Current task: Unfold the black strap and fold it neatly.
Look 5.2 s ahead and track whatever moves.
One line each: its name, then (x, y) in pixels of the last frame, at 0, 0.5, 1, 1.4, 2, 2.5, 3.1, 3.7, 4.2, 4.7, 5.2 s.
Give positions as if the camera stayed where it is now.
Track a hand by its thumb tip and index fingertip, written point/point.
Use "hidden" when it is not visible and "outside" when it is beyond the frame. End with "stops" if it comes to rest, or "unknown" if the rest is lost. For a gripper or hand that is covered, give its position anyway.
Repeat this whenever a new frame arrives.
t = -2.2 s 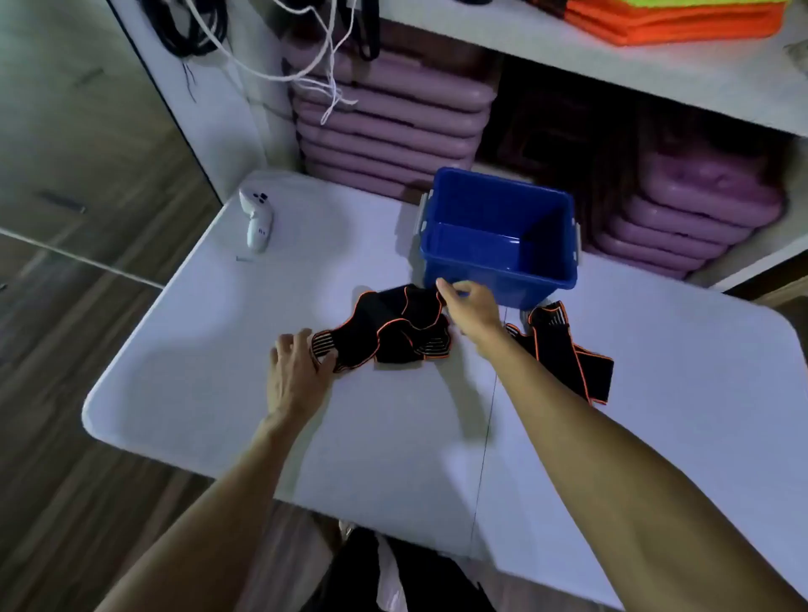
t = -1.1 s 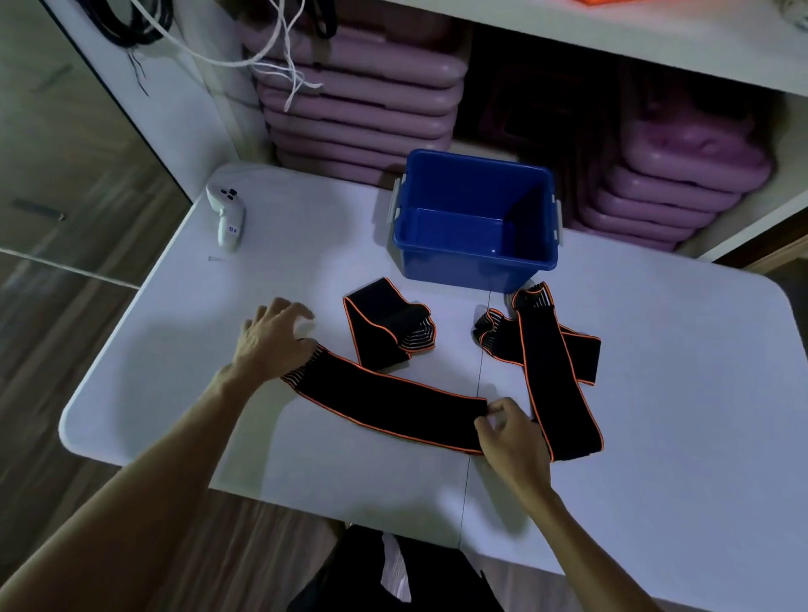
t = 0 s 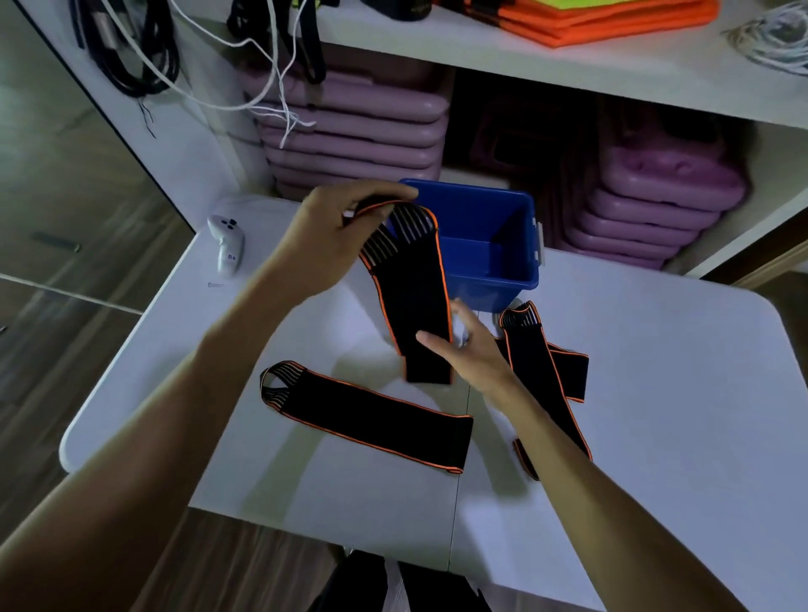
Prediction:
black strap with orange edges: (369, 418) (369, 418) (369, 418) (369, 418) (343, 412) (339, 409) (335, 411) (322, 408) (347, 423) (365, 424) (379, 426)
black strap with orange edges: (413, 290) (398, 393) (360, 406) (338, 400) (345, 406) (341, 403) (337, 406) (323, 404) (348, 419) (365, 421) (377, 422)
left hand: (389, 207)/(410, 195) (302, 355)/(313, 360) (267, 374)/(257, 362) (236, 370)/(248, 359) (285, 424)/(307, 369) (262, 410)/(293, 369) (249, 406)/(282, 370) (362, 461)/(380, 431) (387, 468)/(377, 443) (422, 502)/(400, 479) (404, 479)/(394, 468)
right hand: (417, 334)/(430, 300) (436, 385)/(440, 393) (397, 423)/(411, 388) (425, 467)/(410, 401) (430, 471)/(416, 417) (420, 472)/(412, 423) (425, 475)/(414, 422) (419, 501)/(409, 440) (427, 485)/(402, 452) (442, 476)/(428, 453) (420, 446)/(409, 439)

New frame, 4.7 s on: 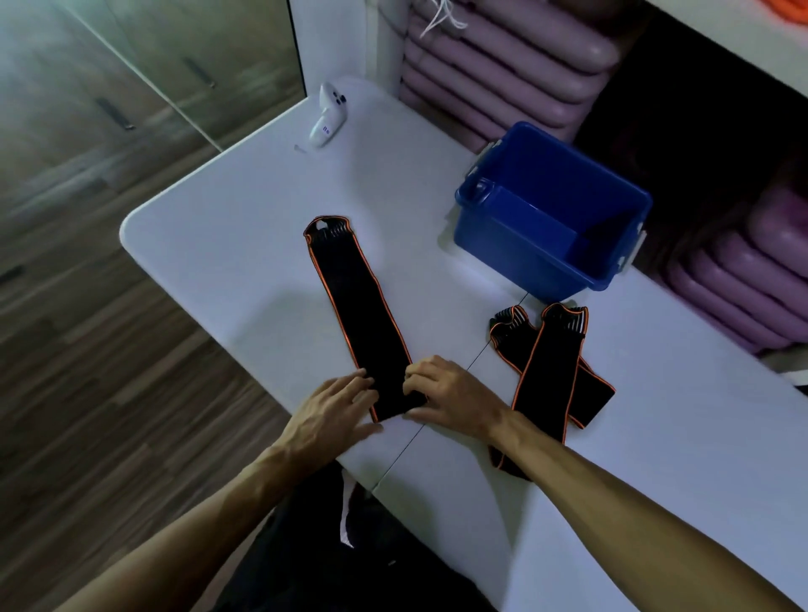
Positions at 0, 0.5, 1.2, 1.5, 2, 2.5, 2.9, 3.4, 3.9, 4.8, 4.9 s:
left hand: (380, 422)/(371, 395) (373, 392)/(371, 381) (379, 386)/(366, 371) (380, 388)/(368, 364) (372, 356)/(368, 346) (369, 352)/(352, 337) (343, 304)/(335, 314) (346, 278)/(336, 257) (343, 279)/(340, 256) (360, 395)/(358, 368) (360, 389)/(359, 367)
right hand: (409, 414)/(408, 388) (404, 376)/(398, 366) (398, 369)/(396, 369) (390, 364)/(386, 363) (396, 353)/(386, 338) (395, 354)/(384, 338) (395, 358)/(381, 342) (395, 358)/(373, 342) (398, 360)/(372, 343) (396, 385)/(387, 353) (395, 378)/(386, 351)

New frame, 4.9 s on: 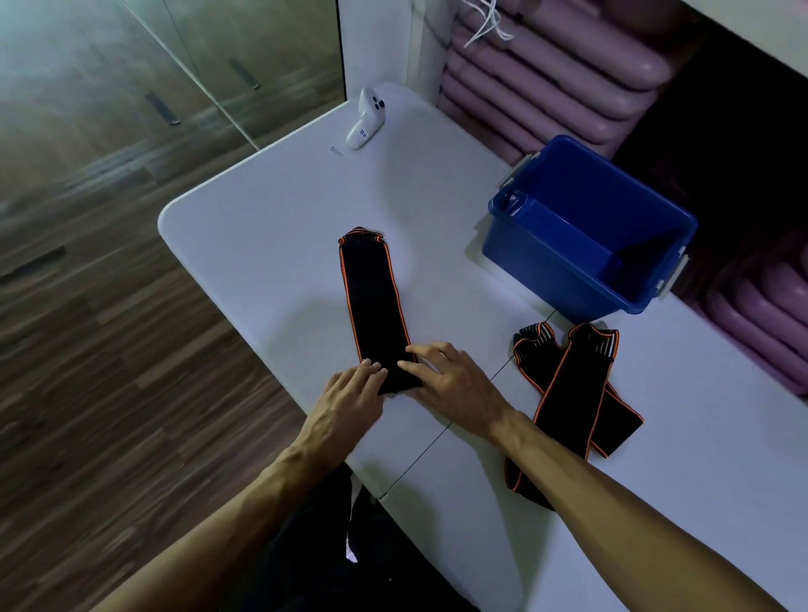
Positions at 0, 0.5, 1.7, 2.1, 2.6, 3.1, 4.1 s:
black strap with orange edges: (375, 313) (384, 339) (379, 329) (373, 315) (374, 314) (375, 316) (371, 328)
black strap with orange edges: (375, 310) (373, 291) (373, 293) (371, 293) (371, 291) (370, 291) (371, 319)
left hand: (376, 395)/(378, 372) (365, 327)/(364, 323) (364, 328)/(358, 311) (359, 313)/(354, 307) (363, 349)/(352, 303) (348, 334)/(352, 320) (361, 329)/(347, 283)
right hand: (412, 387)/(405, 358) (397, 325)/(392, 320) (395, 326)/(391, 305) (388, 322)/(390, 303) (396, 343)/(392, 298) (403, 329)/(389, 305) (387, 328)/(390, 300)

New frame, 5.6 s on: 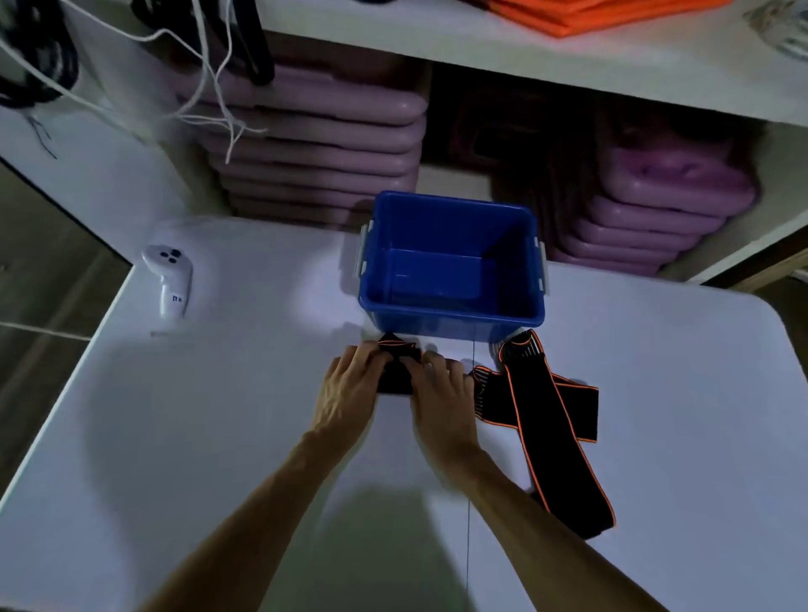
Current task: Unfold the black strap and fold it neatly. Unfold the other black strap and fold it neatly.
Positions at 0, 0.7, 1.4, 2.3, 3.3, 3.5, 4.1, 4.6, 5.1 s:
black strap with orange edges: (550, 435) (550, 435) (568, 444) (431, 497) (381, 497) (381, 497) (381, 497) (381, 497) (328, 481)
black strap with orange edges: (572, 410) (572, 410) (572, 410) (572, 410) (538, 440) (494, 455) (376, 473) (348, 466) (330, 465)
left hand: (379, 376)/(389, 357) (374, 390)/(380, 361) (525, 381)/(521, 352) (274, 457)/(260, 447) (444, 410)/(441, 404) (369, 439)/(360, 430) (252, 452)/(218, 439) (230, 440)/(220, 425) (201, 444)/(217, 414)
right hand: (423, 388)/(413, 356) (419, 392)/(422, 355) (556, 505)/(595, 455) (512, 484)/(515, 481) (581, 443)/(596, 447) (552, 432)/(577, 448) (425, 474)/(423, 440) (434, 543)/(425, 456) (436, 532)/(410, 468)

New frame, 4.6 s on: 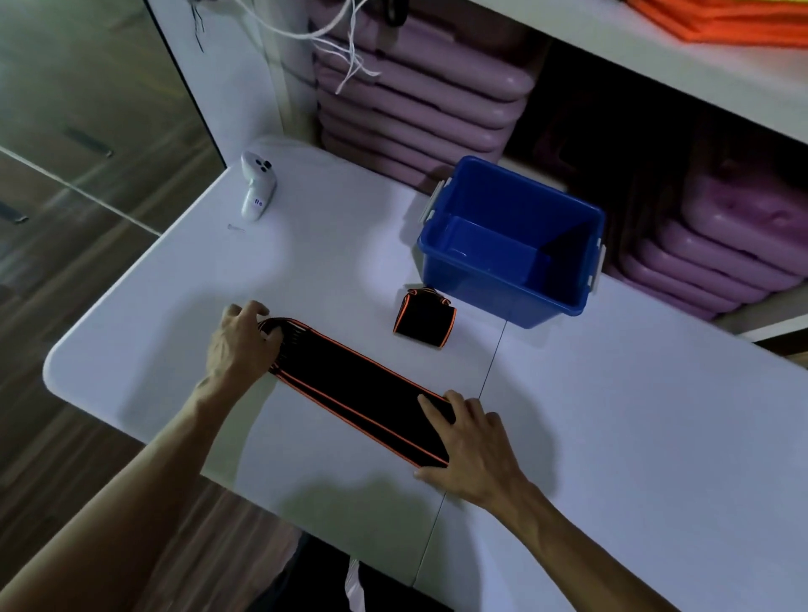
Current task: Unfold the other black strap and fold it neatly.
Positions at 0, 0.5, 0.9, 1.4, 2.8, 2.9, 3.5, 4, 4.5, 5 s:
black strap with orange edges: (359, 409) (345, 386) (354, 392) (343, 393) (348, 420) (346, 415) (340, 404) (339, 400) (324, 381) (321, 376)
black strap with orange edges: (364, 384) (348, 378) (357, 386) (347, 388) (344, 409) (341, 405) (337, 397) (336, 392) (322, 372) (319, 368)
left hand: (271, 330)/(265, 317) (246, 325)/(265, 307) (275, 384)/(312, 334) (266, 375)/(302, 319) (375, 472)/(377, 466) (369, 459)/(370, 451) (377, 482)/(363, 460) (370, 474)/(361, 454) (339, 434)/(333, 420) (344, 445)/(340, 420)
right hand: (418, 475)/(431, 402) (422, 468)/(416, 407) (424, 469)/(419, 414) (391, 506)/(398, 426) (409, 453)/(403, 444) (402, 438)/(396, 430) (397, 454)/(388, 430) (404, 447)/(389, 428) (367, 407)/(362, 394) (381, 411)/(363, 394)

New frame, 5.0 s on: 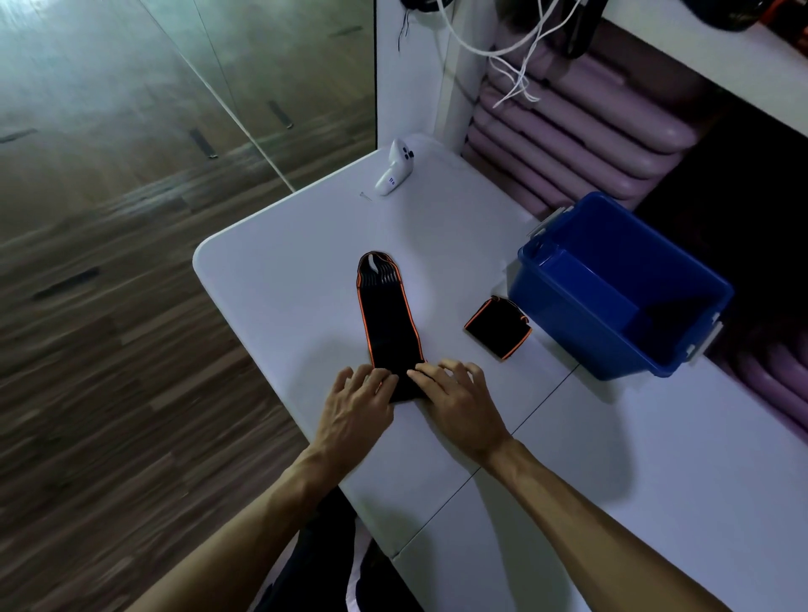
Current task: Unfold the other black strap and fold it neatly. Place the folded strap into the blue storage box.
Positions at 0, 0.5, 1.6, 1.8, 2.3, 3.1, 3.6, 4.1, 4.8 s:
black strap with orange edges: (390, 329) (397, 345) (395, 328) (392, 322) (394, 320) (396, 296) (467, 380) (550, 440) (609, 257)
black strap with orange edges: (390, 324) (388, 304) (390, 299) (388, 296) (394, 298) (396, 289) (470, 372) (554, 434) (615, 250)
left hand: (383, 403)/(389, 379) (385, 352)/(381, 340) (383, 337)/(378, 322) (377, 320)/(372, 312) (381, 344)/(378, 320) (380, 297)/(378, 279) (443, 385)/(469, 360) (526, 435)/(552, 415) (577, 235)/(576, 197)
right hand: (426, 388)/(417, 367) (418, 355)/(412, 335) (413, 334)/(408, 320) (409, 320)/(406, 304) (406, 339)/(410, 310) (407, 298)/(410, 284) (467, 397)/(475, 364) (543, 459)/(559, 431) (611, 281)/(636, 250)

